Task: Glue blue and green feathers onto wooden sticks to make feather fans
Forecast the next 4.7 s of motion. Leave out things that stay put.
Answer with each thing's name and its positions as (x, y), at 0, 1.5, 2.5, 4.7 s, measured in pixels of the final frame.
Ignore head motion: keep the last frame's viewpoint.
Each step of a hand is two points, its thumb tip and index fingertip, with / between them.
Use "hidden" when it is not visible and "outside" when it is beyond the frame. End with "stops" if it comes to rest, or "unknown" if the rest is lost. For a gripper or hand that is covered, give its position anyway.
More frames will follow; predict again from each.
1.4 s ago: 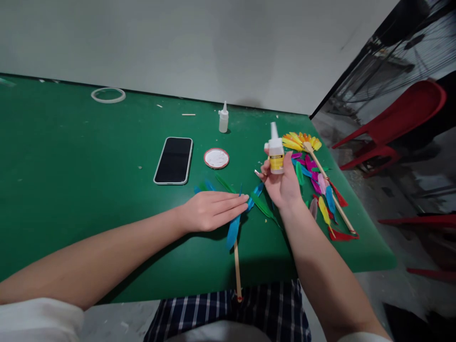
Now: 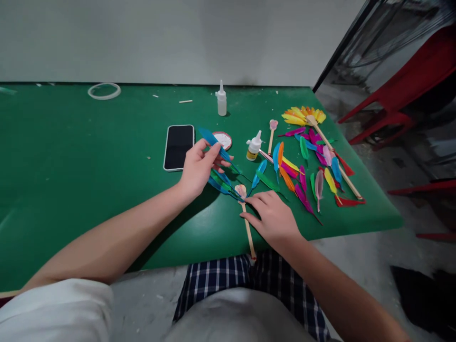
blue feather: (216, 145) (228, 172) (223, 169) (196, 151)
left hand: (222, 145)/(221, 147) (232, 173)/(231, 152) (225, 165)/(224, 149) (203, 141)/(203, 131)
right hand: (242, 214)/(244, 204) (248, 211)/(245, 200) (269, 196)/(265, 191) (287, 200)/(283, 202)

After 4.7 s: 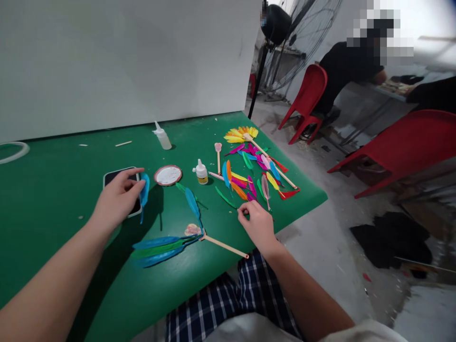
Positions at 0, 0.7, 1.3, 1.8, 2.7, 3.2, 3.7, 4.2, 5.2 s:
blue feather: (145, 192) (162, 195) (169, 194) (171, 200) (171, 198) stops
green feather: (182, 189) (182, 189) (182, 189) (198, 195) (167, 183) (184, 199) (186, 201) (160, 223) (172, 233)
left hand: (148, 181)/(147, 170) (161, 185)/(163, 182) (162, 187)/(164, 183) (169, 186)/(170, 183) (182, 192)/(179, 196) (195, 206)/(184, 185) (196, 210)/(185, 180) (166, 219)/(162, 218) (170, 233)/(171, 233)
right hand: (244, 210)/(241, 213) (229, 208)/(227, 207) (211, 201)/(214, 203) (211, 206)/(212, 207) (200, 177)/(206, 174) (201, 175)/(206, 171) (200, 177)/(206, 173) (198, 179)/(203, 173) (197, 183)/(202, 178)

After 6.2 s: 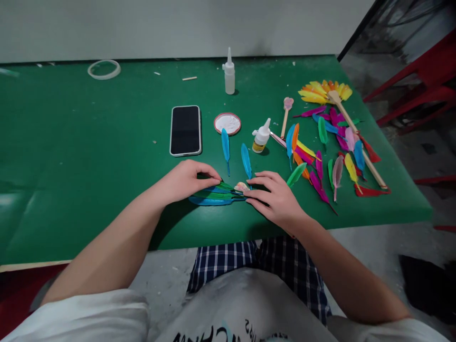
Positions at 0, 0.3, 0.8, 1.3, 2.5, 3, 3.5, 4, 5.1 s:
wooden stick with blue and green feathers: (244, 196) (244, 196) (243, 196) (243, 195) (244, 195) (244, 195) (243, 194) (252, 199) (252, 199)
green feather: (224, 185) (224, 186) (213, 181) (223, 184) (225, 182) (213, 178) (225, 183) (226, 174) hidden
green feather: (296, 175) (296, 175) (296, 175) (296, 175) (296, 175) (296, 175) (296, 175) (296, 175) (289, 184)
left hand: (221, 181)/(220, 182) (221, 182)/(222, 182) (213, 166)/(217, 161) (219, 182)/(223, 168) (223, 181)/(225, 175) (209, 154)/(212, 153) (223, 178)/(224, 170) (224, 170)/(224, 162) (288, 177)/(291, 170)
right hand: (251, 199)/(244, 193) (250, 199)/(244, 195) (250, 199)/(244, 195) (250, 199)/(242, 194) (250, 199)/(242, 194) (250, 199)/(243, 194) (248, 199)/(241, 193) (336, 183)/(328, 174) (303, 194)/(297, 189)

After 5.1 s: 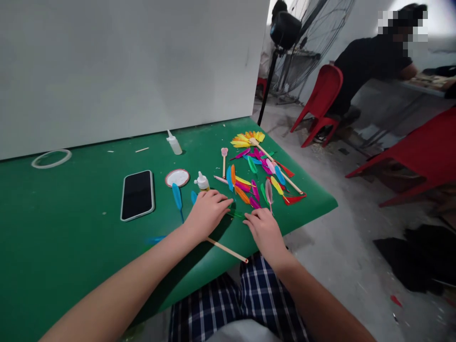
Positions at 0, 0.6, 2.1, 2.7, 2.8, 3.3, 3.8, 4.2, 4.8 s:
green feather: hidden hidden (220, 195) (219, 202) (215, 192) (209, 186) stops
green feather: (236, 215) (234, 215) hidden hidden hidden (209, 214) stops
green feather: (252, 164) (252, 164) (249, 178) (240, 179) (238, 179) (224, 181) (220, 184) stops
left hand: (231, 210)/(233, 202) (234, 204)/(231, 212) (229, 202)/(227, 209) (225, 198)/(225, 204) (223, 196)/(221, 204) (218, 194)/(211, 208) (218, 194)/(211, 208) (218, 195)/(213, 208) (218, 195)/(215, 207)
right hand: (247, 219)/(243, 217) (238, 218)/(234, 215) (259, 191)/(261, 188) (253, 176)/(255, 176) (250, 172)/(252, 172) (224, 196)/(230, 195) (220, 200)/(226, 198) stops

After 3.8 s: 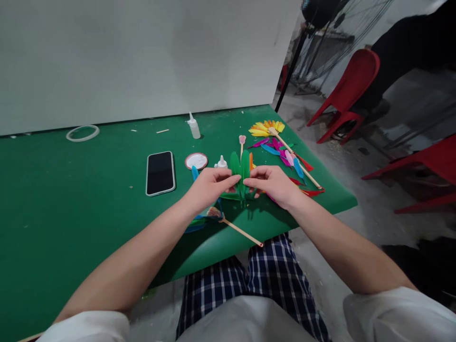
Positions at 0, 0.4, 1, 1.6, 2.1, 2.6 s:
glue bottle with yellow label: (222, 163) (222, 163) (222, 163) (222, 163) (222, 163) (229, 154)
green feather: (235, 168) (236, 168) (236, 168) (231, 165) (209, 186) (217, 218)
green feather: (245, 167) (245, 168) (245, 167) (246, 170) (248, 177) (251, 183)
left hand: (243, 177)/(234, 190) (243, 178)/(236, 190) (243, 178)/(238, 189) (238, 174)/(232, 186) (208, 186)/(217, 175) (212, 210)/(220, 203)
right hand: (244, 183)/(248, 182) (244, 183)/(247, 183) (244, 183)/(247, 183) (244, 183)/(249, 184) (228, 177)/(232, 164) (228, 156)/(225, 150)

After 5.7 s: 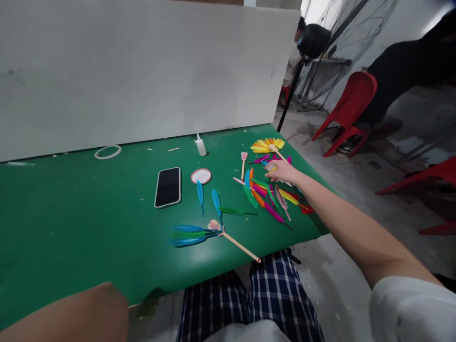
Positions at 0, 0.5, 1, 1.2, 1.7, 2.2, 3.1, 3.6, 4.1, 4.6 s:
glue bottle with yellow label: (271, 168) (245, 161) (230, 171) (233, 172) (236, 167) (224, 178) (226, 176) (227, 180) (234, 175) (231, 177)
green feather: hidden hidden (209, 220) (225, 227) (221, 224) (218, 222) (216, 222) (216, 223) (221, 225) (223, 228)
right hand: (265, 178)/(265, 170) (236, 170)/(235, 159) (226, 155)/(224, 170) (234, 155)/(230, 170) (225, 163)/(229, 164) (218, 181)/(217, 177) (216, 176)/(221, 178) (219, 169)/(223, 182) (242, 156)/(228, 171) (239, 158)/(226, 175)

